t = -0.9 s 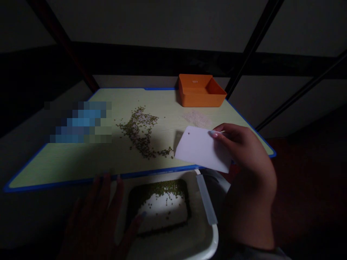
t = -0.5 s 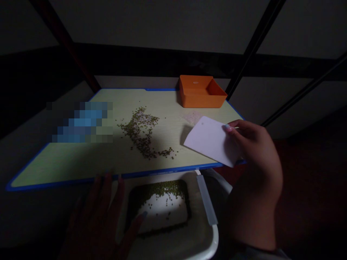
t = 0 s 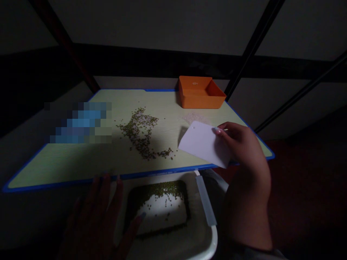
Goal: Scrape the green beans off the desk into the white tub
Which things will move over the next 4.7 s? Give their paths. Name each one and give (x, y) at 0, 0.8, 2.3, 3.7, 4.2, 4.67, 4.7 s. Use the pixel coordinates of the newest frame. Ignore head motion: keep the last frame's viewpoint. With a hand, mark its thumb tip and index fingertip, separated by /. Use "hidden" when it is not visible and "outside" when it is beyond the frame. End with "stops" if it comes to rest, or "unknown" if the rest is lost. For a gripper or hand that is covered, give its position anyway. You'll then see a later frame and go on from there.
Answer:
right hand: (214, 130)/(214, 136) (212, 126)/(208, 129) (210, 130)/(207, 134) (212, 132)/(210, 138) stops

